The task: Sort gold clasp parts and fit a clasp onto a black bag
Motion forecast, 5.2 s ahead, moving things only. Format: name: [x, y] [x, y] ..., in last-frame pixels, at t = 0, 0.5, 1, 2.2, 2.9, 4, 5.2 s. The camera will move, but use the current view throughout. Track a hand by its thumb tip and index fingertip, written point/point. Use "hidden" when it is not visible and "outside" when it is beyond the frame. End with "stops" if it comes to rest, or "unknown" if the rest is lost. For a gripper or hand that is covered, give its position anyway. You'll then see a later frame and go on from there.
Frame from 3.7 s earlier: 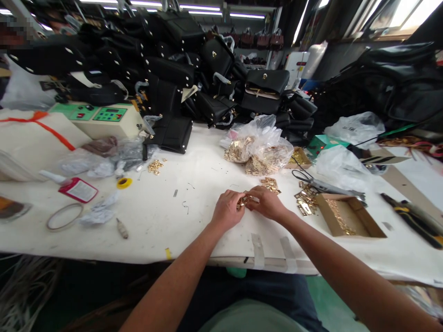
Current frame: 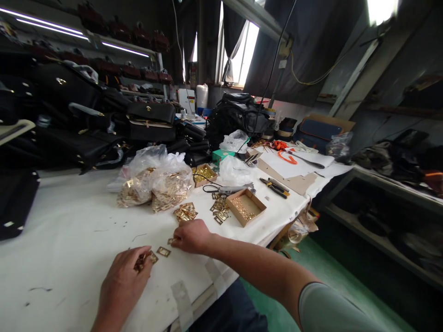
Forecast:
small bunch of gold clasp parts: [144, 260] [145, 264] [139, 268] [142, 277] [136, 283] [134, 282] [127, 282]
left hand: [146, 259]/[147, 252] [141, 266]/[146, 258] [139, 266]/[140, 258] [134, 263]/[137, 257] [127, 290]/[130, 280] [122, 291]/[126, 283] [115, 293]/[118, 284]
right hand: [170, 245]/[177, 241] [164, 254]/[172, 252] [167, 246]/[172, 247] [152, 269]/[155, 264] [171, 233]/[172, 229] [139, 284]/[144, 278] [134, 287]/[137, 277]

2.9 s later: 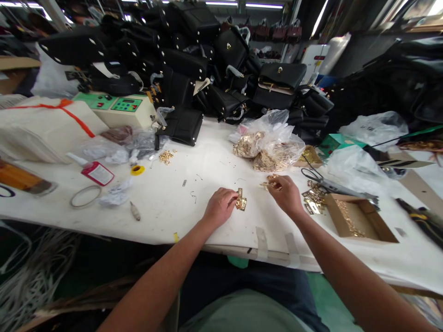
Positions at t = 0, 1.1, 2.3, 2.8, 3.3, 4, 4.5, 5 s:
small bunch of gold clasp parts: [240, 202] [239, 200] [235, 198] [234, 198] [233, 199] [229, 199] [229, 199] [224, 196]
left hand: [235, 202]/[238, 198] [233, 201]/[236, 198] [229, 198]/[231, 195] stops
right hand: [269, 187]/[269, 184] [241, 204]/[243, 203] [237, 203]/[238, 199] [234, 204]/[237, 204] [266, 189]/[267, 182] [257, 191]/[253, 190] [232, 204]/[233, 202] [248, 189]/[245, 188]

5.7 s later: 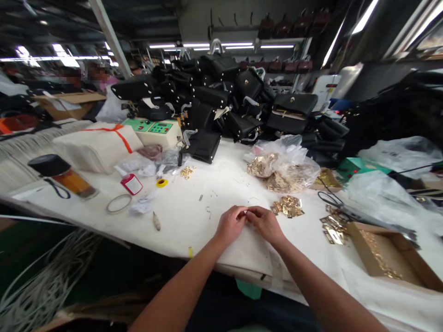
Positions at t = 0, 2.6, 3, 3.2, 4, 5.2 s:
few gold clasp plates: hidden hidden [273, 148] [267, 181] [252, 212] [249, 211]
left hand: [244, 217]/[249, 210] [242, 210]/[245, 209] [242, 210]/[245, 209] [240, 209]/[242, 206] [244, 212]/[246, 208] [243, 213]/[245, 210]
right hand: [248, 213]/[245, 213] [268, 162]/[266, 161] [270, 147]/[275, 147] [261, 181]/[265, 182] [259, 219]/[257, 209] [262, 226]/[262, 224]

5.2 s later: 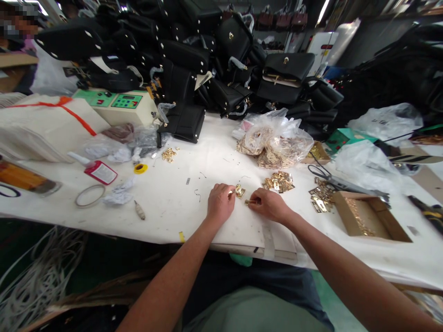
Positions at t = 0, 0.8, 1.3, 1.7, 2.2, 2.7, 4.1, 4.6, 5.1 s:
few gold clasp plates: [239, 191] [239, 190] [237, 190] [231, 193] [228, 195] hidden hidden hidden hidden
left hand: [233, 194]/[235, 191] [232, 194]/[237, 189] [232, 195]/[235, 184] [225, 199]/[229, 185] [225, 199]/[229, 194] [226, 198]/[230, 196] stops
right hand: [253, 205]/[253, 203] [244, 195]/[242, 191] [260, 189]/[261, 191] [239, 194]/[237, 187] [254, 193]/[256, 195] [271, 129]/[267, 131] [255, 146]/[252, 139] unknown

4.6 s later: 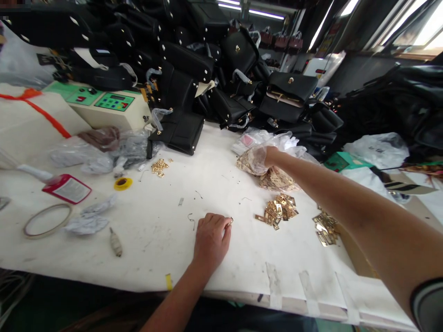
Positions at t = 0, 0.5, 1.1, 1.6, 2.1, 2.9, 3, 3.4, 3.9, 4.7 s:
handful of gold clasp plates: hidden hidden [275, 163] [241, 223] [236, 225] [236, 222] [235, 220] [233, 223] [229, 224] [230, 230]
left hand: [228, 227]/[231, 224] [227, 228]/[231, 226] [229, 230]/[232, 229] [228, 231]/[230, 219] [233, 236]/[238, 224] [232, 234]/[235, 226] [231, 233]/[234, 226] [231, 233]/[233, 224] [227, 233]/[228, 227] [224, 233]/[228, 221]

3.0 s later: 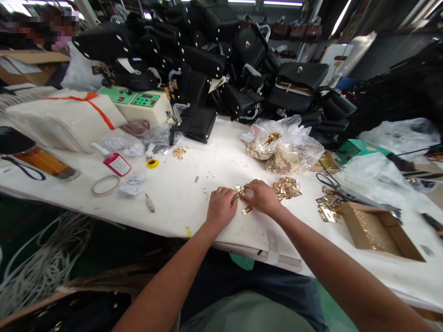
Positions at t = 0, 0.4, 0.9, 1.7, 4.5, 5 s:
left hand: [236, 200]/[238, 195] [235, 199]/[237, 193] [232, 200]/[233, 195] [230, 199]/[233, 190] [239, 208]/[238, 203] [247, 214]/[242, 207]
right hand: [243, 195]/[245, 189] [254, 193]/[255, 192] [242, 190]/[242, 182] [259, 190]/[257, 183] unknown

